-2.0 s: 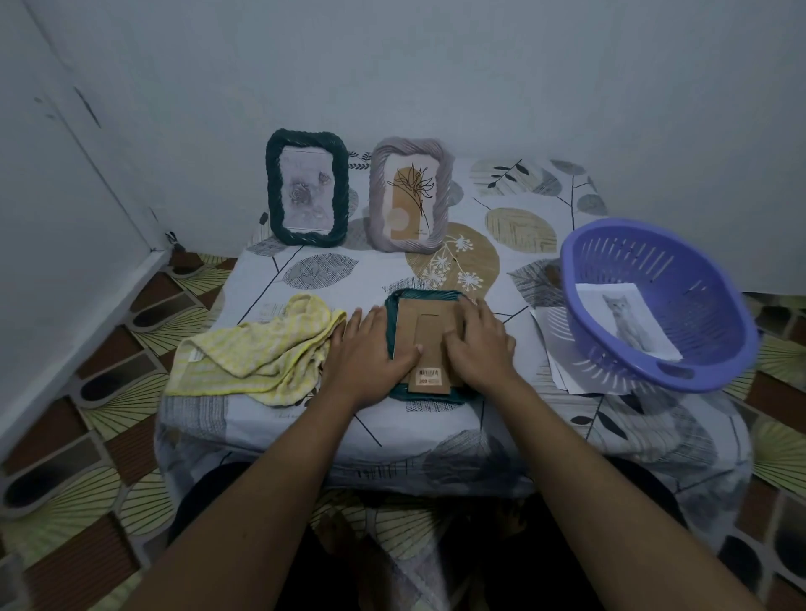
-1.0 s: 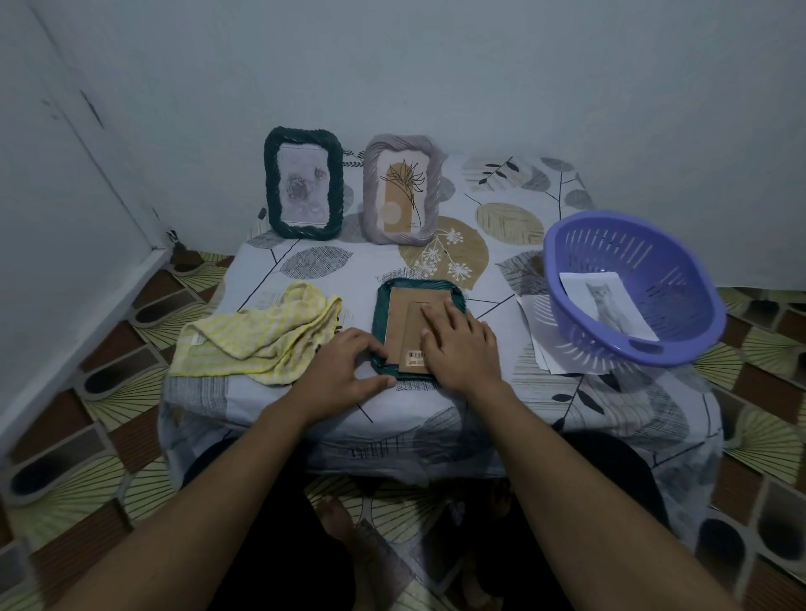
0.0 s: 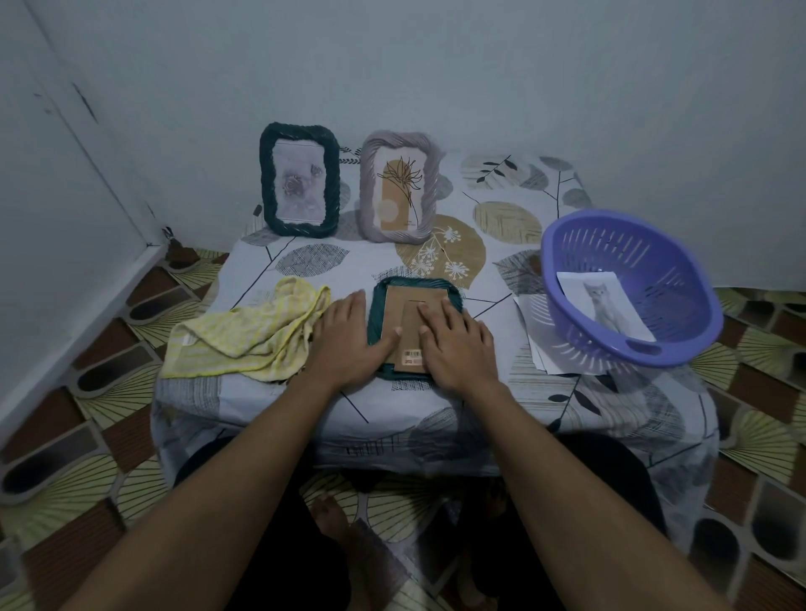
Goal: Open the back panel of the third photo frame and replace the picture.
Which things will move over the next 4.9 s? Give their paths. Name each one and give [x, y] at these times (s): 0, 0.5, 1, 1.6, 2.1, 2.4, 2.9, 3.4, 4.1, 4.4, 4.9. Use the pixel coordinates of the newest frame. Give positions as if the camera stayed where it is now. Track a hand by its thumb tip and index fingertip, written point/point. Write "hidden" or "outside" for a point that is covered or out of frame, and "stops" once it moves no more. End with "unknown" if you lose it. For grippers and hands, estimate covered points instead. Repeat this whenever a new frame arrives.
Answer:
dark green photo frame: [416, 329] [417, 330] [418, 330] [418, 330] [417, 330] [417, 330] [452, 333] stops
brown cardboard back panel: [414, 328] [416, 327] [415, 327] [416, 327] [416, 327] [417, 327] [452, 331] [458, 322] [454, 317] [446, 301] [377, 319]
white paper picture: hidden hidden hidden hidden hidden hidden hidden hidden hidden [483, 284] [468, 319]
left hand: [397, 326]/[362, 293] [406, 334]/[369, 298] [406, 333]/[372, 300] [405, 334]/[376, 304] [407, 331]/[376, 309] [407, 334]/[376, 317] [446, 336]/[417, 316] [430, 315]/[426, 327] [426, 312]/[425, 325] [423, 303]/[417, 305] [347, 309]/[355, 315]
right hand: [425, 324]/[423, 301] [440, 326]/[455, 292] [448, 349]/[463, 317] [450, 349]/[463, 317] [462, 348]/[465, 317] [455, 345]/[463, 311] [490, 340]/[486, 326] [498, 316]/[484, 310] [477, 311]/[483, 298] [477, 306]/[476, 296] [488, 309]/[492, 307]

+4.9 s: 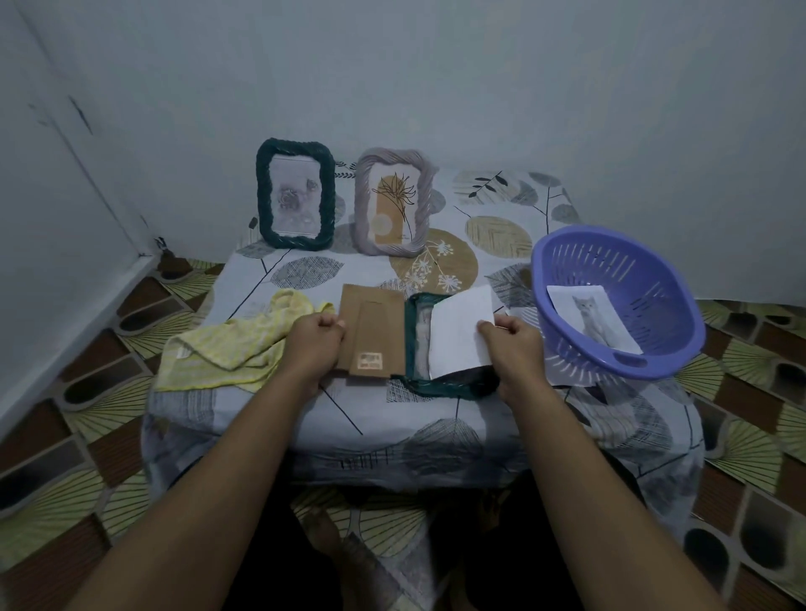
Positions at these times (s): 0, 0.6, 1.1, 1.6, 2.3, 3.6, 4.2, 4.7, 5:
brown cardboard back panel: [371, 331] [357, 338] stops
white paper picture: [461, 331] [463, 333] [468, 309] [484, 313] [553, 340] [552, 355] stops
cat picture: [592, 319] [592, 319] [592, 319] [592, 319] [592, 319] [589, 305] [581, 307] [571, 307] [537, 264]
purple plastic basket: [616, 302] [616, 302] [616, 302] [619, 302] [634, 296] [612, 305] stops
left hand: [342, 321]/[350, 328] [366, 337]/[325, 327] [432, 313]/[437, 320] [450, 317]/[454, 320] [512, 337]/[517, 345] [547, 308]/[540, 317] [547, 315]/[537, 322] [543, 309]/[535, 316] [479, 301]/[483, 294]
right hand: [480, 322]/[484, 320] [485, 332]/[490, 320] [496, 305]/[503, 287] [547, 326]/[554, 303] [593, 311]/[577, 312] [578, 318]/[567, 321] [572, 329]/[585, 327] [577, 305]/[594, 307] [555, 278]/[556, 284]

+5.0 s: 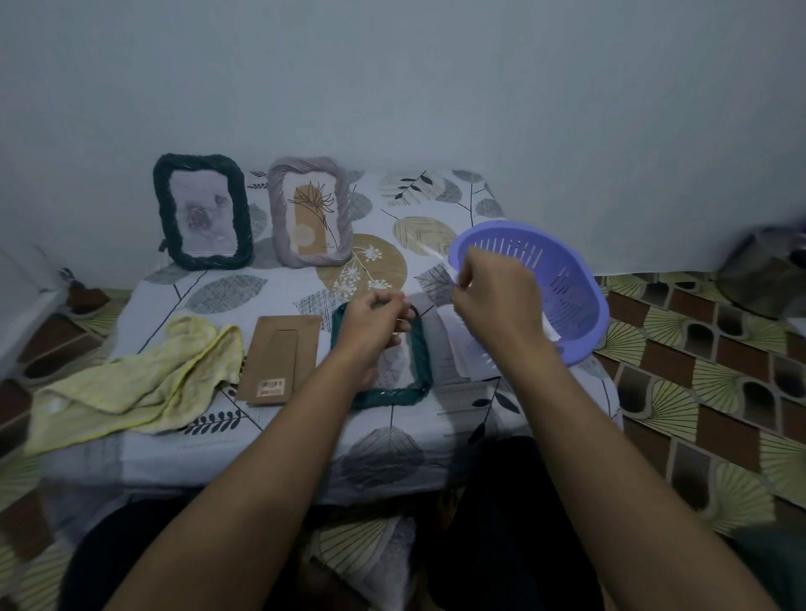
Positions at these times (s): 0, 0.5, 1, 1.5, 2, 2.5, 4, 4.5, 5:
brown cardboard back panel: [280, 359] [280, 359] [280, 359] [280, 359] [280, 359] [284, 358] [382, 332] [382, 344] [380, 346]
cat picture: [447, 265] [360, 324] [382, 351] [380, 350] [379, 350] [377, 348] hidden hidden hidden
left hand: [402, 305]/[406, 298] [337, 338]/[329, 324] [364, 351]/[351, 344] [357, 347]/[347, 343] [356, 345]/[347, 344] [263, 355]/[260, 355] [359, 338]/[349, 339] [359, 349]/[349, 351] [357, 351]/[346, 352]
right hand: [468, 276]/[469, 282] [383, 329]/[399, 308] [397, 360]/[416, 332] [396, 353]/[412, 328] [398, 348]/[412, 327] [345, 347]/[327, 325] [413, 343]/[416, 331] [416, 355]/[420, 343] [411, 354]/[417, 344]

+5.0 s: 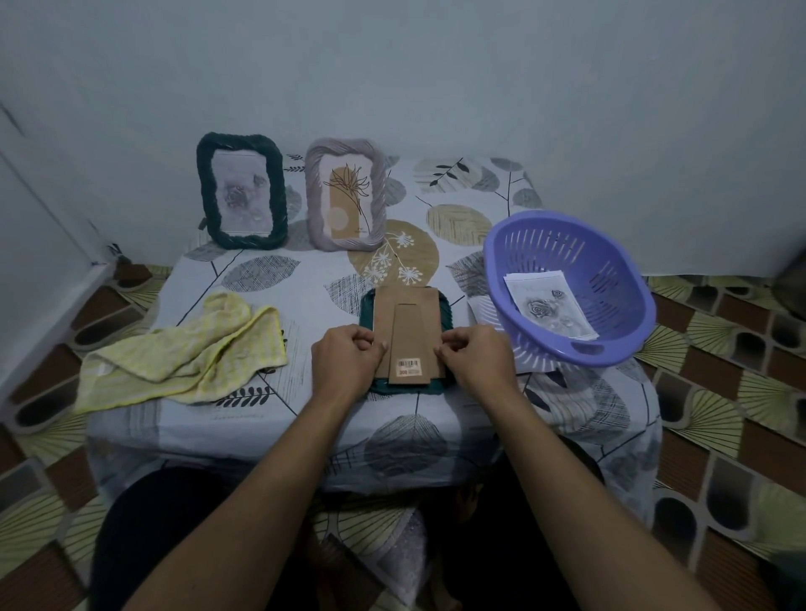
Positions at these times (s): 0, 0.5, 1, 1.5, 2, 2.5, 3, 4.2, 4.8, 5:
left hand: [385, 337]/[374, 337] [383, 342]/[370, 339] [376, 333]/[372, 332] [381, 340]/[375, 346] [368, 307]/[367, 311] [371, 293]/[368, 288] [372, 290]/[374, 293] [391, 362]/[356, 312] stops
right hand: [439, 343]/[445, 333] [436, 344]/[442, 334] [437, 345]/[436, 339] [403, 322]/[404, 296] [397, 327]/[398, 303] [397, 327]/[397, 302] [398, 327]/[397, 303] [402, 322]/[396, 302] [420, 308]/[438, 303] [418, 308]/[444, 300]

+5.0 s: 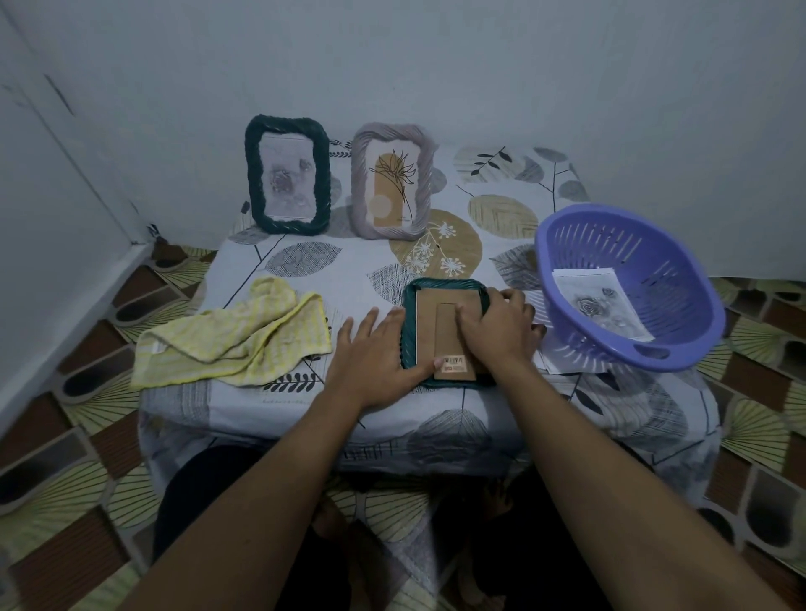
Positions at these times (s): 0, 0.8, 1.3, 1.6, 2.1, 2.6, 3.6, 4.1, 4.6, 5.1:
left hand: [440, 356]/[404, 302] [441, 359]/[420, 321] [441, 359]/[420, 322] [441, 359]/[420, 323] [440, 358]/[420, 319] [427, 363]/[426, 352] [426, 359]/[425, 359] [435, 338]/[400, 301] stops
right hand: [464, 301]/[489, 293] [456, 301]/[484, 291] [457, 301]/[463, 290] [459, 297]/[482, 286] [451, 322]/[456, 296] [445, 332]/[456, 299] [442, 333]/[455, 300] [454, 327]/[457, 299] [481, 343]/[465, 318] [491, 367]/[502, 363]

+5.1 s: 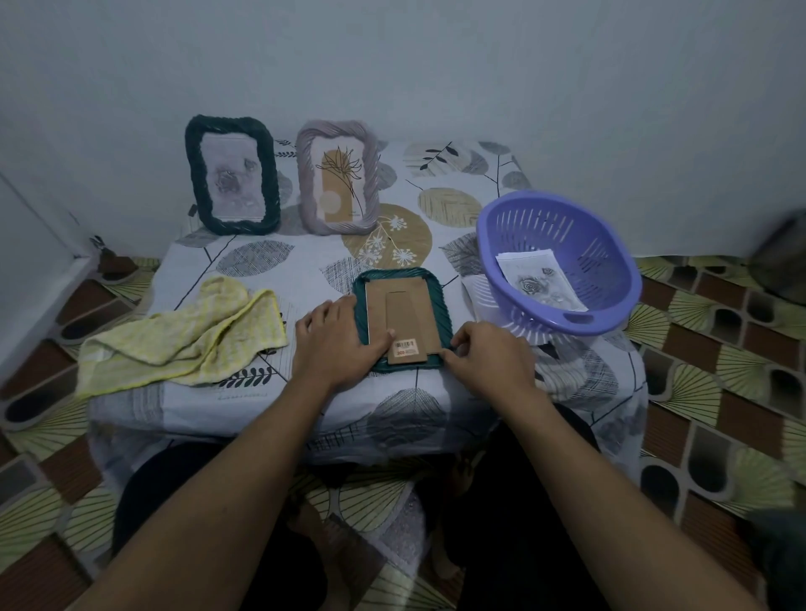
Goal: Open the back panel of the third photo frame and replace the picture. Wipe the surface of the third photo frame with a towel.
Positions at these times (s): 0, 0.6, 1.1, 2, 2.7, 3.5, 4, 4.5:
dark green photo frame: [402, 319] [402, 320] [401, 319] [359, 301] [389, 310] [346, 312] [329, 290] [333, 294]
brown cardboard back panel: [402, 319] [402, 319] [401, 318] [358, 301] hidden hidden hidden hidden
cat picture: hidden hidden hidden hidden [386, 307] [345, 308] [330, 281] [332, 285]
yellow checked towel: [193, 338] [193, 338] [193, 338] [193, 338] [193, 338] [179, 336] [287, 337] [291, 322]
left hand: [390, 325]/[352, 292] [391, 325]/[353, 293] [391, 325]/[352, 293] [322, 279]/[317, 275] [345, 314]/[338, 319] [234, 330]/[211, 314] [334, 318]/[335, 278] [342, 299]/[338, 247]
right hand: [441, 346]/[451, 342] [448, 345]/[442, 342] [444, 345]/[440, 345] [369, 315]/[369, 298] [427, 293]/[392, 295] [378, 287]/[355, 289] [361, 265]/[335, 272] [368, 275]/[343, 280]

